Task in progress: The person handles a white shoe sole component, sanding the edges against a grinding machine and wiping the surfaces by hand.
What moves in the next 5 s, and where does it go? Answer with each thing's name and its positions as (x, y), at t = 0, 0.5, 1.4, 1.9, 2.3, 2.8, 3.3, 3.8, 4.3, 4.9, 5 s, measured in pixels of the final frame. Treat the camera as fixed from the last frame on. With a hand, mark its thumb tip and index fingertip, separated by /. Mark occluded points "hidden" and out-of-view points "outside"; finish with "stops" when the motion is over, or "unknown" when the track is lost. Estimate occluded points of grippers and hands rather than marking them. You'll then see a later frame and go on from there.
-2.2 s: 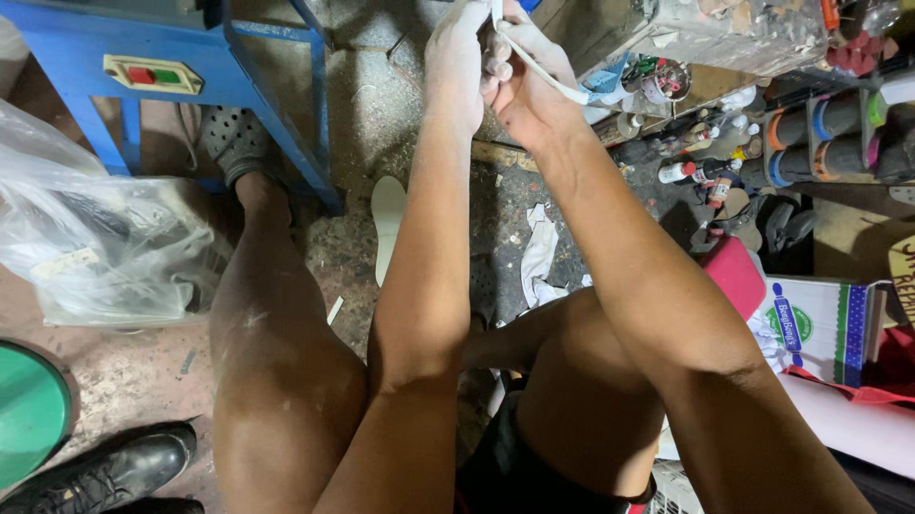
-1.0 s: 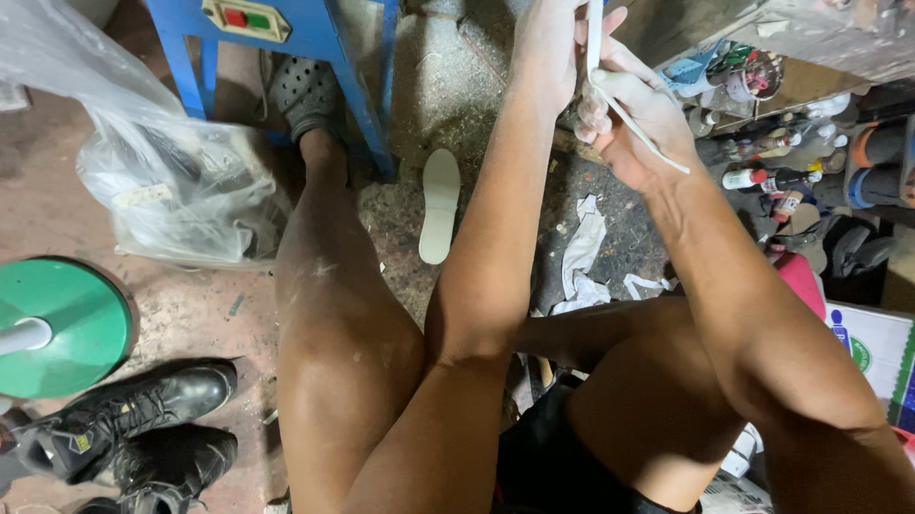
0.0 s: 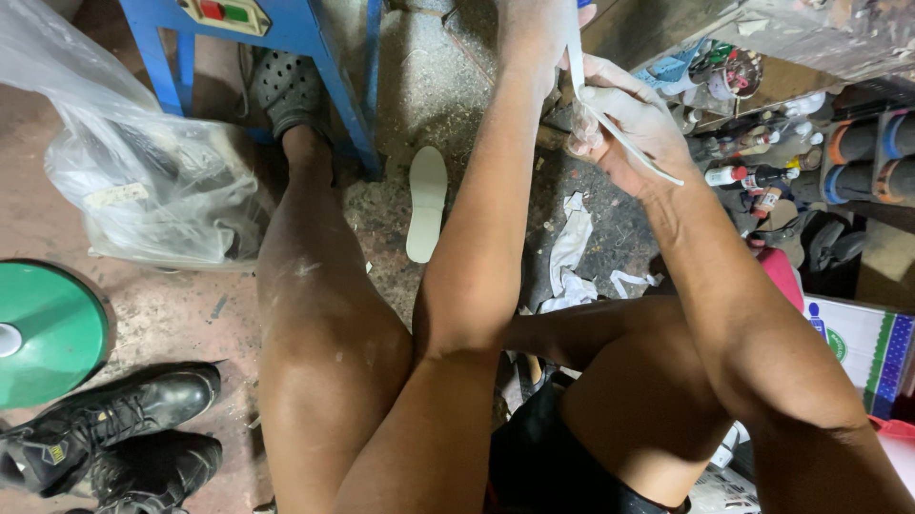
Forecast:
long white sole strip: (579, 86) (577, 102) (541, 59) (569, 110) (586, 44) (586, 37) (586, 45) (593, 55) (588, 66) (587, 77) (588, 80)
left hand: outside outside (517, 40)/(509, 60) (570, 100)/(576, 94) outside/(564, 12) outside outside outside/(565, 9) outside/(556, 11) outside outside
right hand: (587, 92)/(562, 65) (590, 124)/(560, 95) (607, 92)/(605, 95) (600, 68)/(599, 68) (599, 51)/(572, 62) outside outside outside/(575, 8) (579, 16)/(563, 19) (584, 58)/(566, 53) (584, 60)/(566, 54)

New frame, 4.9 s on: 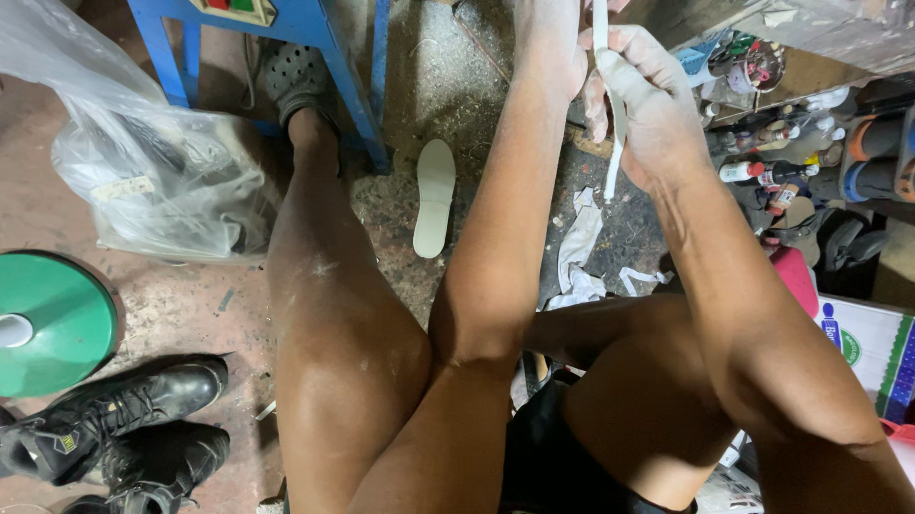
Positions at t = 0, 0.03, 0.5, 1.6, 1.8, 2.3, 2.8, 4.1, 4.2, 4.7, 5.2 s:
long white sole strip: (606, 71) (607, 75) (608, 74) (597, 94) (589, 104) (593, 98) (602, 38) (573, 56) (575, 42) outside outside
right hand: (605, 52)/(586, 46) (605, 53)/(587, 47) (606, 73)/(591, 62) (603, 101)/(588, 92) (596, 114)/(578, 101) (598, 100)/(576, 89) (624, 81)/(605, 97) (614, 38)/(611, 39) (621, 32)/(618, 32) outside outside

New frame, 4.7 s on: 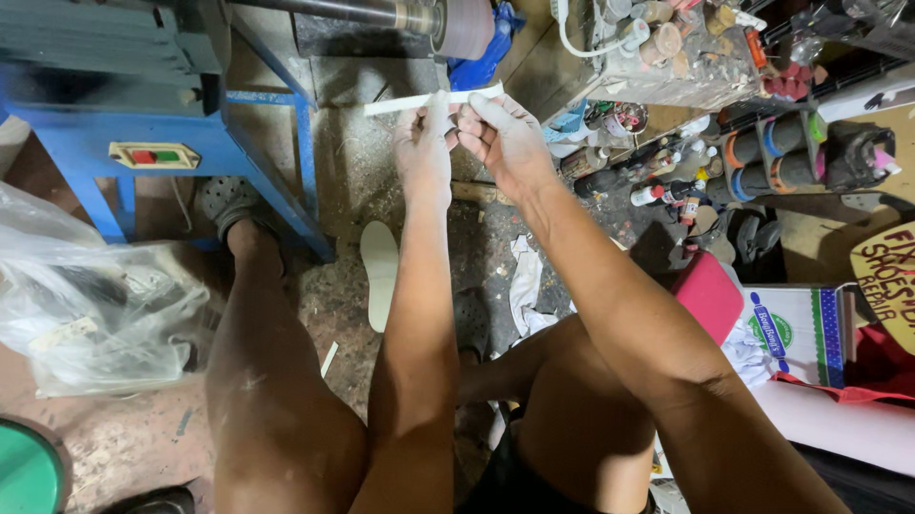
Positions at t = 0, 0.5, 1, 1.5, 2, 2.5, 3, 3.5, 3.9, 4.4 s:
long white sole strip: (452, 97) (430, 92) (436, 83) (432, 67) (429, 61) (424, 60) (422, 60) (424, 62) (420, 60) (436, 61)
left hand: (439, 99)/(443, 102) (436, 91)/(433, 93) (436, 88)/(421, 80) (418, 69)/(429, 87) (419, 65)/(432, 70) (420, 62)/(431, 74) (420, 61)/(431, 64) (425, 68)/(430, 68) (413, 63)/(424, 61) (425, 69)/(430, 66)
right hand: (479, 99)/(476, 102) (481, 86)/(480, 91) (465, 89)/(460, 95) (464, 74)/(458, 82) (465, 71)/(461, 77) (454, 69)/(449, 75) (457, 68)/(449, 74) (458, 73)/(457, 81) stops

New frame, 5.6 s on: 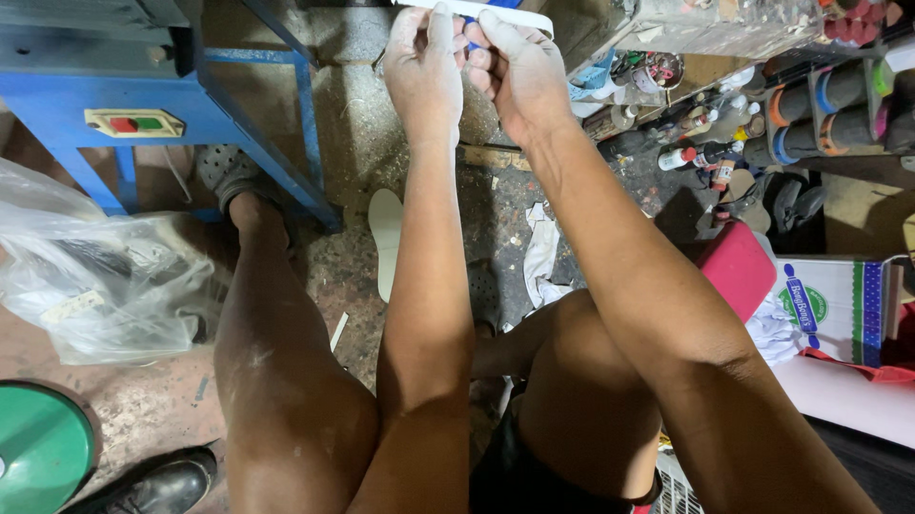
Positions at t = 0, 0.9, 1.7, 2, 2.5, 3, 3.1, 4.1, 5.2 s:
long white sole strip: (475, 10) (489, 15) (503, 26) (502, 25) (453, 20) (421, 14) (419, 12) (443, 2) (348, 18)
left hand: (442, 9)/(448, 13) (436, 10)/(451, 9) (447, 21)/(458, 23) (448, 18)/(461, 23) (424, 23)/(436, 26) (433, 22)/(438, 22) (433, 20)/(437, 19) (426, 3)/(432, 7) (418, 7)/(425, 10)
right hand: (493, 14)/(484, 26) (506, 17)/(499, 26) (523, 27)/(516, 36) (525, 27)/(517, 35) (521, 12)/(512, 16) (477, 16)/(472, 19) (477, 14)/(471, 17) (477, 9)/(464, 8) (470, 10)/(457, 16)

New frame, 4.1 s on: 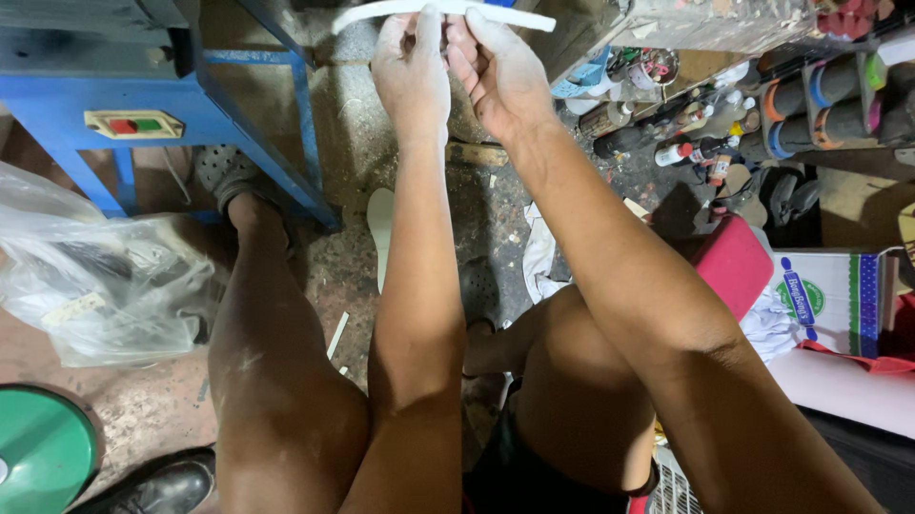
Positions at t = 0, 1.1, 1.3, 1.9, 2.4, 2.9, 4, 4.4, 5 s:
long white sole strip: (446, 6) (353, 22) (331, 21) (339, 22) (324, 22) (348, 29) (320, 26) (376, 20) (333, 26)
left hand: (429, 6)/(436, 11) (422, 10)/(429, 14) (421, 9)/(427, 11) (426, 15)/(428, 15) (421, 9)/(422, 13) (421, 13)/(415, 13) (407, 7)/(412, 22) (410, 9)/(412, 27) (401, 7)/(408, 22)
right hand: (479, 12)/(467, 11) (473, 13)/(460, 19) (470, 16)/(459, 16) (472, 17)/(459, 17) (465, 13)/(454, 13) stops

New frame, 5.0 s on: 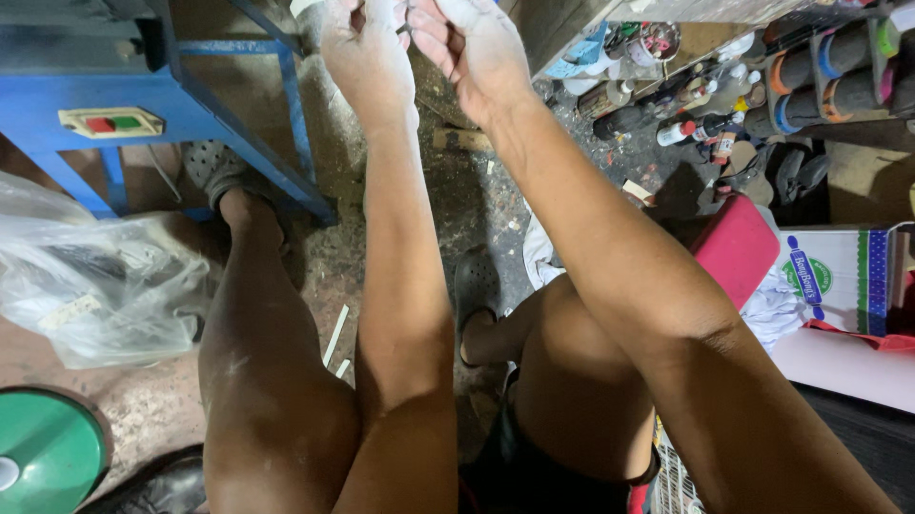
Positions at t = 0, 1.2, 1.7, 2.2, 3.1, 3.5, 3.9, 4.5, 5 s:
long white sole strip: (305, 4) (393, 4) hidden hidden (361, 359) (360, 386) (331, 386) hidden hidden
bunch of white sole strips: (336, 336) (336, 336) (336, 336) (336, 336) (319, 340) (329, 333) (328, 350) (302, 375) (245, 478)

